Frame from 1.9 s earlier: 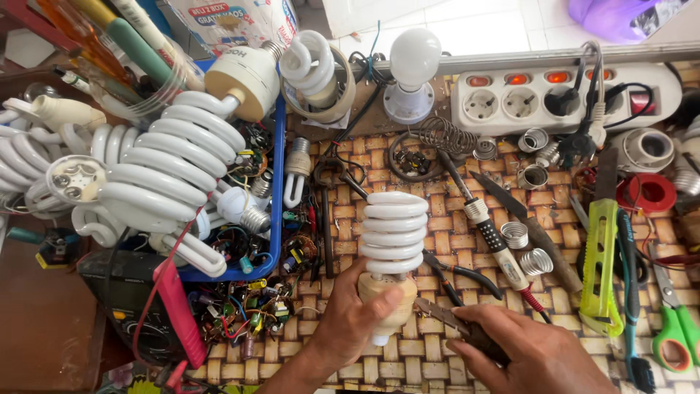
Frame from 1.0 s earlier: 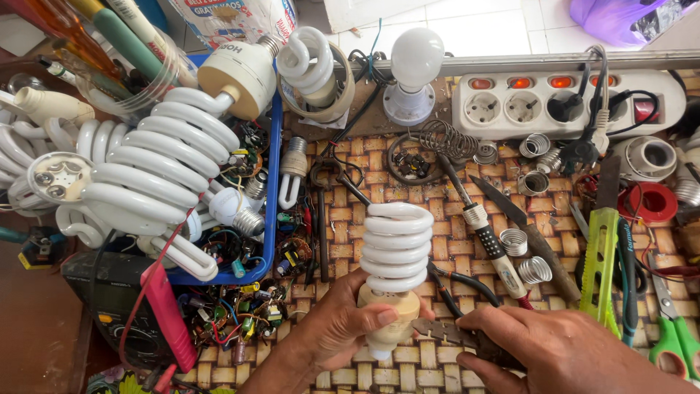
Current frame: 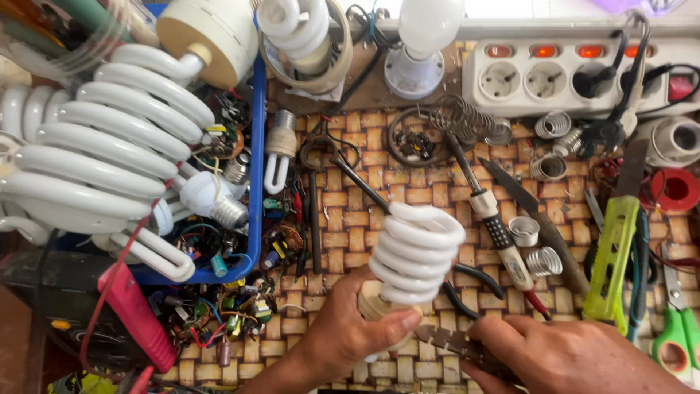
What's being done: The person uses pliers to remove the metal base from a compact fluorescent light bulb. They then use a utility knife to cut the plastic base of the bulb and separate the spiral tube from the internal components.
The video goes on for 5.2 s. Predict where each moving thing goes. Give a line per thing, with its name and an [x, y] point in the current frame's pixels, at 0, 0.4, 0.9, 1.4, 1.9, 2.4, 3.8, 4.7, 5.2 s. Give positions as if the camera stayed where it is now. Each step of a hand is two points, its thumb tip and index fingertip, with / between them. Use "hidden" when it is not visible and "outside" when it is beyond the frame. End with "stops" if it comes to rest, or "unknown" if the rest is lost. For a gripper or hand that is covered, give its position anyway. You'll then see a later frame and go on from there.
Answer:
white spiral fluorescent tube: [417, 253] [436, 269] [390, 240] [389, 223] [404, 229] [509, 216] [616, 262] [622, 253] [699, 286]
cream plastic bulb base: [386, 311] [387, 309] [384, 300] [386, 295] [385, 295] [453, 282] [464, 334] [485, 363] [457, 328]
round green circuit board: hidden hidden hidden hidden hidden hidden [487, 333] [519, 363] [479, 328]
worn knife with thick dark handle: [470, 350] [471, 359] [471, 349] [459, 324] [474, 324] [612, 221] hidden hidden hidden
left hand: [421, 323]/[421, 303] [433, 336]/[429, 298] [414, 310]/[406, 276] [395, 287]/[399, 242] [420, 301]/[406, 252] [500, 288]/[483, 245] outside/[477, 262] outside/[514, 312] outside/[480, 275]
right hand: [472, 376]/[502, 355] [469, 382]/[484, 355] [450, 362]/[459, 334] [449, 341]/[465, 297] [455, 343]/[456, 322] [598, 251]/[643, 209] [645, 247]/[574, 180] [685, 231]/[589, 175] outside/[634, 185]

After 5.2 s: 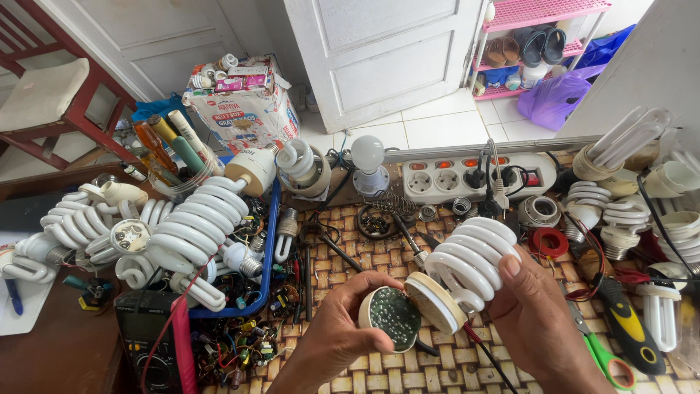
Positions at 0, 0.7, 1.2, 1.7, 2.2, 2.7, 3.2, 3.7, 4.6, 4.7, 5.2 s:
white spiral fluorescent tube: [470, 263] [475, 264] [472, 268] [461, 271] [436, 293] [431, 307] [451, 319] [433, 356] [433, 356] [433, 356] [433, 328]
cream plastic bulb base: [381, 318] [382, 330] [368, 311] [353, 296] [350, 292] [349, 286] [366, 282] [382, 280] stops
round green circuit board: [394, 317] [396, 315] [392, 313] [384, 302] [374, 300] [373, 297] hidden hidden hidden hidden hidden
left hand: [403, 351]/[399, 291] [370, 325]/[400, 300] [389, 343]/[387, 292] [389, 328]/[359, 282] [381, 316]/[347, 270] [370, 307]/[330, 269] [390, 303]/[349, 259] [404, 294]/[364, 256] [396, 290]/[370, 259] [397, 293]/[372, 259] [408, 294]/[366, 254]
right hand: [507, 261]/[468, 229] [514, 258]/[479, 226] [509, 272]/[480, 227] [492, 275]/[477, 232] [439, 312]/[453, 264] [432, 334]/[442, 274] [446, 346]/[447, 285] [383, 297]/[387, 272] [394, 280]/[394, 276] [401, 278]/[398, 276] [413, 347]/[433, 283]

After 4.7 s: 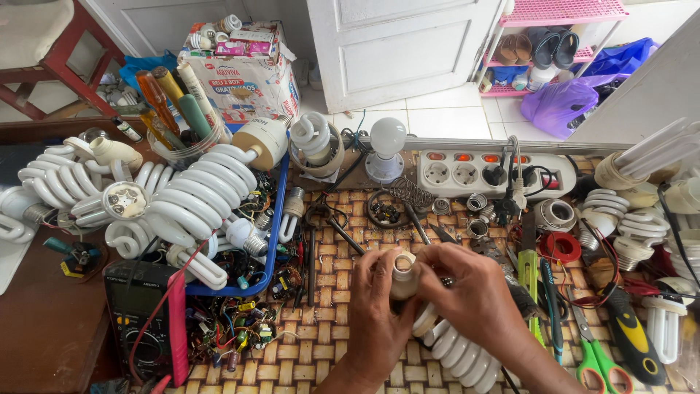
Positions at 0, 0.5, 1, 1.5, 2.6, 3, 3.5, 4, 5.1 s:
white spiral fluorescent tube: [459, 353] [455, 327] [456, 333] [547, 259] [533, 265] [476, 268] [511, 266] [600, 236] [598, 176]
cream plastic bulb base: [404, 275] [400, 272] [346, 255] [368, 254] [390, 258] [358, 274] [402, 251] [468, 221] [485, 212]
round green circuit board: hidden hidden [377, 268] [400, 273] [424, 276] [392, 287] [435, 270] [506, 243] [518, 235]
left hand: [417, 288]/[395, 251] [428, 290]/[386, 245] [359, 262]/[348, 246] [382, 271]/[362, 238] [407, 275]/[381, 240] [378, 291]/[351, 254] [422, 269]/[393, 229] [491, 236]/[458, 203] [510, 224]/[480, 193]
right hand: [423, 273]/[420, 271] [427, 344]/[451, 280] [436, 362]/[450, 289] [513, 289]/[553, 219] [497, 292]/[532, 222] [455, 294]/[479, 225] [472, 296]/[509, 228] [534, 259]/[576, 198] [568, 212]/[605, 157]

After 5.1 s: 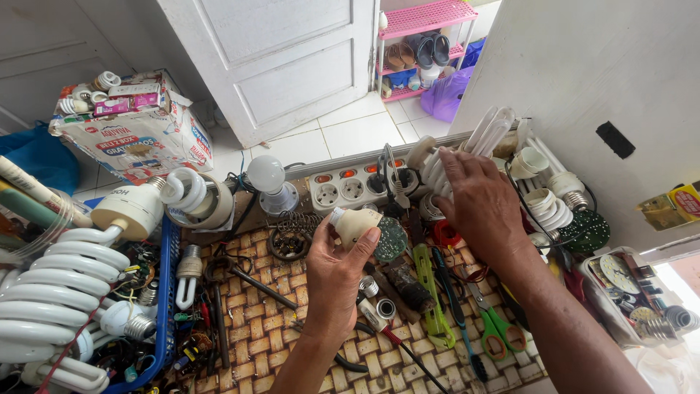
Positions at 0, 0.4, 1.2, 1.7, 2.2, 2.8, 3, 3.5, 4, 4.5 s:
white spiral fluorescent tube: [437, 171] [432, 166] [441, 172] [556, 179] [553, 148] [547, 146] stops
cream plastic bulb base: [355, 227] [357, 229] [366, 225] [460, 194] [450, 194] [436, 199] [428, 201] [388, 230] [323, 280] [301, 307]
round green circuit board: [388, 240] [389, 243] [400, 239] [492, 214] [482, 211] [467, 216] [461, 218] [422, 247] [358, 300] hidden
left hand: [374, 233]/[351, 209] [374, 235]/[355, 214] [386, 230]/[369, 210] [489, 202]/[450, 176] [476, 199]/[441, 175] [458, 204]/[425, 182] [450, 205]/[427, 185] [404, 236]/[386, 213] [350, 300]/[313, 253] [325, 318]/[298, 274]
right hand: [435, 204]/[447, 150] [441, 191]/[433, 150] [442, 201]/[455, 153] [555, 207]/[606, 162] [553, 173]/[590, 130] [552, 164]/[583, 124] [550, 164]/[588, 120] [402, 286]/[420, 214] [346, 330]/[354, 269] [349, 334]/[348, 273]

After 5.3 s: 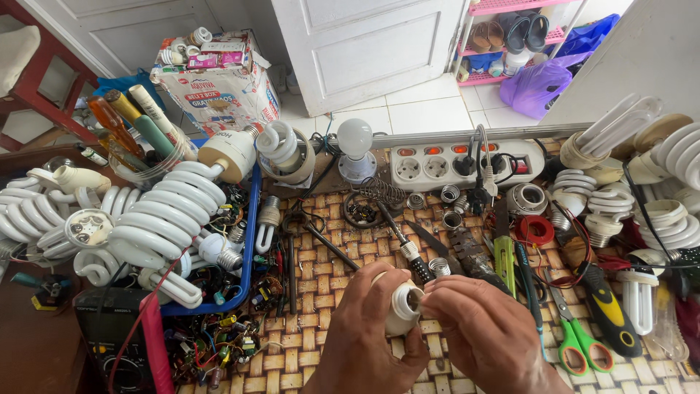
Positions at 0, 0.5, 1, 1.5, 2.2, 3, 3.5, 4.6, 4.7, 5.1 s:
cream plastic bulb base: [400, 304] [401, 319] [380, 287] [320, 258] [363, 270] [590, 202] [496, 220] [455, 226] stops
round green circuit board: hidden [424, 357] [390, 328] [397, 345] [405, 306] [443, 279] [403, 274] [381, 273] [368, 264] [436, 258]
left hand: [416, 326]/[404, 274] [418, 347]/[411, 295] [381, 283]/[390, 266] [309, 249]/[319, 231] [347, 247]/[380, 245] [448, 256]/[452, 250] [401, 256]/[409, 243] [393, 285]/[393, 256] [381, 276]/[384, 255] [451, 275]/[438, 239]
right hand: [438, 307]/[431, 296] [456, 292]/[430, 295] [386, 345]/[416, 306] [390, 348]/[379, 319] [409, 290]/[419, 254] [627, 201]/[623, 180] [528, 216]/[517, 194] [440, 286]/[438, 259] [502, 254]/[495, 237] [573, 266]/[571, 257]

